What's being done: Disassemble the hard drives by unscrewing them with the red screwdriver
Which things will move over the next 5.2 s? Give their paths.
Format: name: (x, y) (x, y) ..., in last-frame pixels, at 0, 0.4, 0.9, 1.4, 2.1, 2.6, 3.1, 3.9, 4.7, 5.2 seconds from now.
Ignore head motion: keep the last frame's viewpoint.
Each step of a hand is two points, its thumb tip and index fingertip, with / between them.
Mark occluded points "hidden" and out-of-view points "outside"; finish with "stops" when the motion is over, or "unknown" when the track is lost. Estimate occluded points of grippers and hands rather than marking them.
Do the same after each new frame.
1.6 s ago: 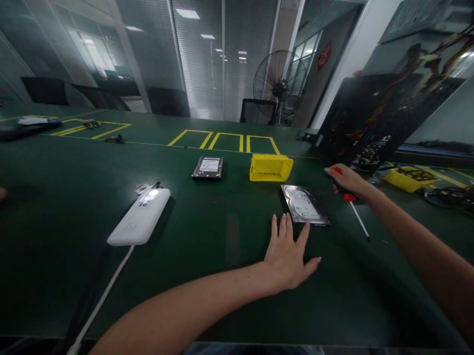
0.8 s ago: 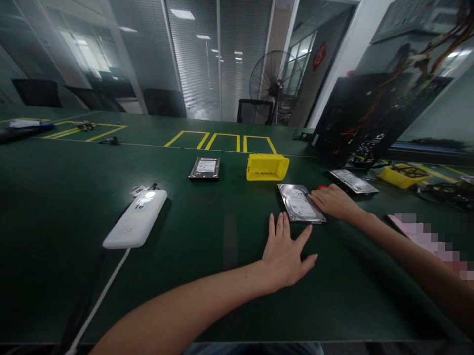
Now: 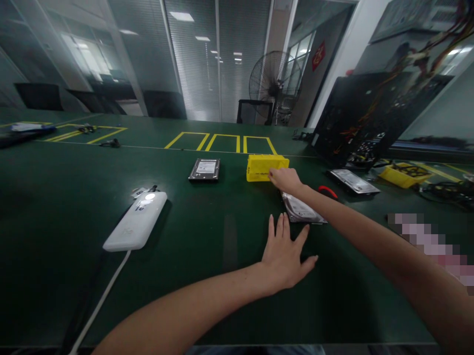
right hand: (266, 176)/(268, 177) (276, 182)/(277, 182) (292, 218)/(290, 216) (296, 217)/(291, 217) (291, 217)/(289, 217) (290, 217)/(291, 219) (294, 219)/(290, 217) (296, 220)/(287, 218) (298, 224)/(287, 220) (295, 219)/(294, 218)

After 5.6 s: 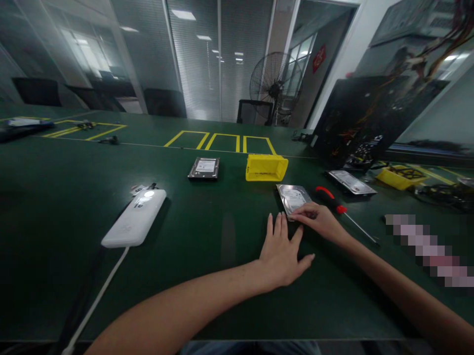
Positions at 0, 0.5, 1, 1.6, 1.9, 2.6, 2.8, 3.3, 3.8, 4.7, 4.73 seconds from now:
right hand: (290, 218)/(289, 217) (293, 214)/(289, 214) (261, 174)/(260, 174) (316, 205)/(325, 214) (320, 221)/(323, 225) (324, 220)/(319, 221) (319, 220)/(319, 219) (321, 221)/(319, 223) (315, 220)/(317, 218) (319, 220)/(320, 222) (319, 220)/(320, 222)

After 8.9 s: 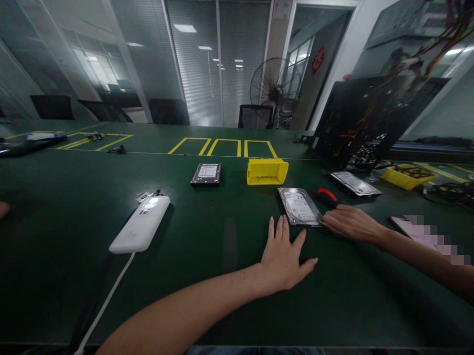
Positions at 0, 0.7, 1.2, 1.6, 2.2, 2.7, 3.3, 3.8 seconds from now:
silver hard drive: (300, 207) (300, 207) (300, 207) (300, 207) (300, 207) (300, 207) (300, 207) (292, 201)
right hand: (322, 223)/(324, 224) (322, 224)/(323, 223) (324, 223)/(323, 224) (326, 224)/(323, 224) (325, 227)/(326, 226) (323, 226)/(327, 226) (264, 182)/(267, 183) (276, 203)/(286, 187)

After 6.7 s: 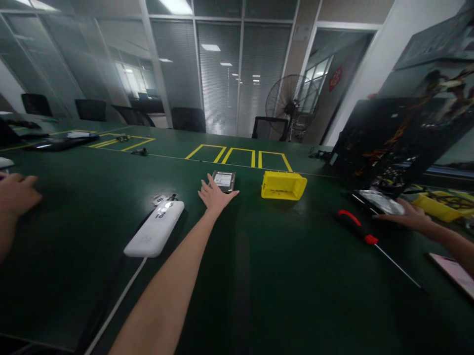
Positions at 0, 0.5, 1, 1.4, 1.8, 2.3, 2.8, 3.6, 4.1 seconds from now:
silver hard drive: (382, 202) (385, 203) (389, 205) (394, 207) stops
dark hard drive with white label: (223, 181) (222, 182) (227, 193) (229, 194) (230, 195) (240, 215) (257, 228) stops
left hand: (234, 191)/(204, 176) (231, 193)/(207, 177) (237, 208)/(211, 186) (238, 209)/(212, 187) (238, 211)/(213, 188) (254, 237)/(228, 203) (271, 259)/(244, 212) (246, 229)/(236, 234) (231, 201)/(230, 208)

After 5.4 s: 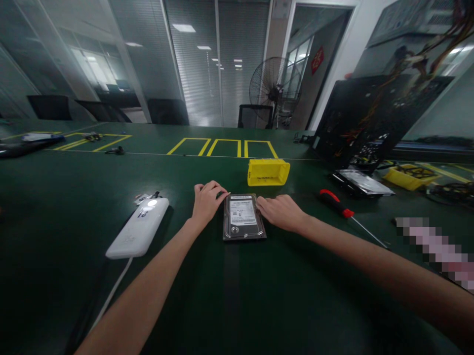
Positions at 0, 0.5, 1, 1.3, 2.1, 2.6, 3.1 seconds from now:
left hand: (225, 191)/(224, 194) (217, 186)/(223, 196) (209, 184)/(217, 190) (211, 185)/(218, 191) stops
right hand: (255, 206)/(259, 206) (253, 178)/(257, 179) (220, 194)/(223, 195) (222, 194)/(222, 195) (221, 194)/(222, 195) (217, 193)/(224, 195) (221, 195)/(218, 191)

